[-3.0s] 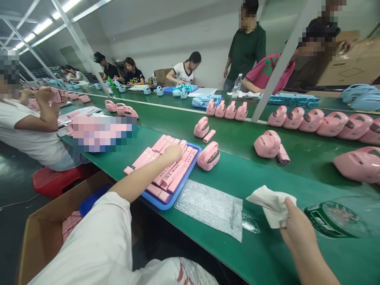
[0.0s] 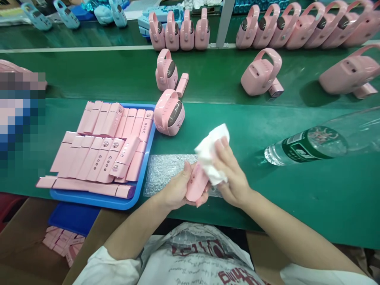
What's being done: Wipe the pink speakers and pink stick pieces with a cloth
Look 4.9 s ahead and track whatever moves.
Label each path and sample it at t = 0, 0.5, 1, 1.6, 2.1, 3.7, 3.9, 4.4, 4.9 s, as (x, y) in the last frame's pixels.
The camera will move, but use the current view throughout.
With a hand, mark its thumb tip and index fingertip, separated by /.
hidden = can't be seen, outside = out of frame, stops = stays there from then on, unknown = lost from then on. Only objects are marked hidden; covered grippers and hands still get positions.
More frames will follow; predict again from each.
white wiping cloth: (212, 152) (238, 141) (199, 165) (257, 134) (236, 143) (208, 172) (226, 143) (239, 142) (217, 152)
pink stick piece: (198, 180) (199, 169) (222, 142) (233, 128) (237, 129) stops
pink stick piece: (125, 157) (125, 157) (125, 157) (125, 157) (114, 159) (210, 161) (206, 163) (201, 161) (211, 177)
left hand: (191, 159)/(212, 177) (193, 165)/(211, 166) unknown
right hand: (215, 185)/(206, 159) (254, 142)/(234, 131) (213, 185)/(197, 166) (269, 134)/(252, 134) (247, 142)/(234, 141) (220, 199)/(200, 178) (231, 167)/(217, 154) (254, 140)/(236, 139) (223, 179)/(208, 161)

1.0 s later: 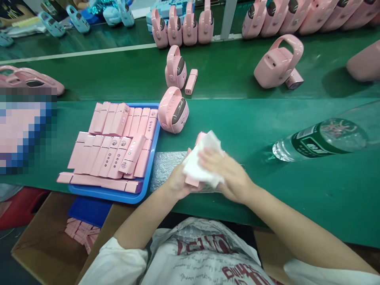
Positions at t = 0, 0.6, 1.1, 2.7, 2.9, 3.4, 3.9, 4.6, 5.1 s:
white wiping cloth: (203, 161) (263, 129) (241, 139) (212, 168) (231, 138) (244, 137) (220, 147) (224, 147) (241, 175)
pink stick piece: (224, 138) (238, 123) (241, 127) stops
pink stick piece: (132, 153) (132, 153) (122, 157) (215, 157) (210, 159) (205, 157) (215, 172) (215, 166) (211, 159)
right hand: (217, 180)/(201, 161) (275, 128)/(257, 129) (253, 138)/(239, 137) (224, 194)/(203, 173) (236, 163)/(220, 150) (260, 135)/(241, 135) (227, 175)/(212, 157) (230, 170)/(217, 153) (244, 158)/(235, 169)

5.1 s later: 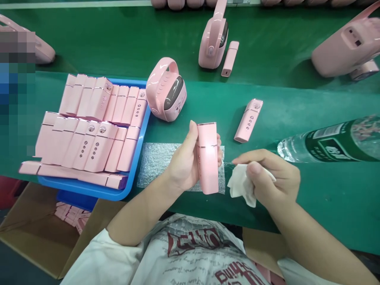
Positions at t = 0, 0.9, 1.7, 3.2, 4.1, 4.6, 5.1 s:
white wiping cloth: (245, 182) (194, 186) (212, 149) (244, 151) (213, 166) (267, 136) (216, 143)
pink stick piece: (208, 158) (205, 156) (200, 155) (267, 121) stops
pink stick piece: (100, 146) (100, 146) (100, 146) (82, 157) (222, 151) (222, 161) (215, 162)
left hand: (188, 113)/(219, 138) (188, 122)/(217, 141) (190, 118)/(212, 134) (109, 162)/(102, 156) (178, 125)/(229, 147) (199, 122)/(229, 152) (208, 133)/(224, 140)
right hand: (252, 162)/(237, 172) (202, 220)/(182, 189) (220, 181)/(203, 156) (265, 136)/(253, 133) (225, 196)/(205, 175) (291, 138)/(256, 125) (214, 181)/(206, 165)

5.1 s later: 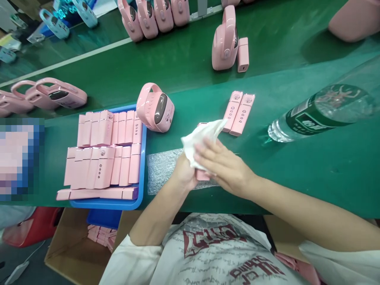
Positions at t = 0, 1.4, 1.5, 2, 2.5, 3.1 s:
white wiping cloth: (201, 142) (203, 153) (193, 189) (210, 199) (230, 199) (221, 178)
pink stick piece: (203, 158) (199, 153) (201, 151) (220, 114) (244, 105) (235, 110)
pink stick piece: (104, 167) (104, 167) (104, 167) (104, 167) (104, 167) (98, 174)
left hand: (196, 135)/(212, 138) (186, 132)/(217, 138) (189, 129)/(223, 138) (217, 129)/(211, 105) (249, 124)/(242, 105) (113, 172)/(103, 177)
right hand: (206, 175)/(196, 163) (213, 171)/(197, 159) (208, 198)/(191, 187) (217, 193)/(203, 186) (243, 186)/(222, 186) (234, 169)/(213, 171)

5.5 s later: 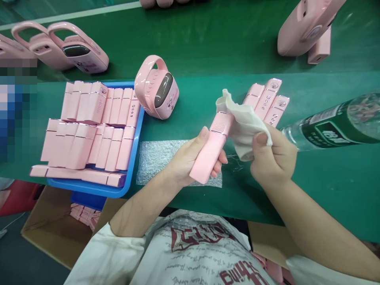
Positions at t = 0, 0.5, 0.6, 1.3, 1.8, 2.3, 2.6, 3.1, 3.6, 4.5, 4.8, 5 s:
white wiping cloth: (245, 125) (216, 137) (252, 117) (235, 134) (229, 210) (227, 192) (223, 186) (224, 175) (225, 175) (218, 177) (216, 171) (233, 135)
pink speaker with handle: (157, 88) (157, 88) (157, 88) (157, 88) (157, 88) (157, 88) (154, 93) (162, 10) (172, 4) stops
pink stick piece: (252, 98) (252, 98) (252, 98) (252, 98) (252, 98) (252, 98) (252, 98) (252, 98) (281, 92) (182, 2) stops
pink stick piece: (211, 147) (209, 150) (208, 150) (205, 138) (314, 82) (301, 95) stops
pink stick piece: (97, 102) (97, 102) (97, 102) (97, 102) (97, 102) (97, 102) (97, 102) (97, 102) (97, 102) (99, 107) (108, 109) (170, 112)
right hand: (259, 135)/(242, 119) (218, 165)/(202, 152) (262, 125)/(244, 115) (244, 146)/(222, 135) (224, 197)/(221, 187) (207, 179)/(199, 174) (205, 170)/(197, 168) (211, 158)/(201, 155) (209, 160)/(201, 158) (213, 152)/(202, 154) (216, 146)/(205, 148) (235, 121)/(230, 120)

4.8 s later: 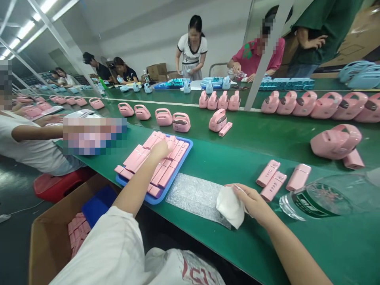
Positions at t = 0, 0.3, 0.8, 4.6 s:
white wiping cloth: (230, 206) (244, 184) (242, 174) hidden
pink stick piece: (168, 146) (207, 158) (228, 188) (208, 168)
left hand: (177, 147)/(174, 145) (209, 165)/(204, 158) (218, 162)/(236, 185) (216, 172)/(207, 170)
right hand: (231, 185)/(224, 188) (245, 175)/(243, 175) (243, 189)/(236, 172) unknown

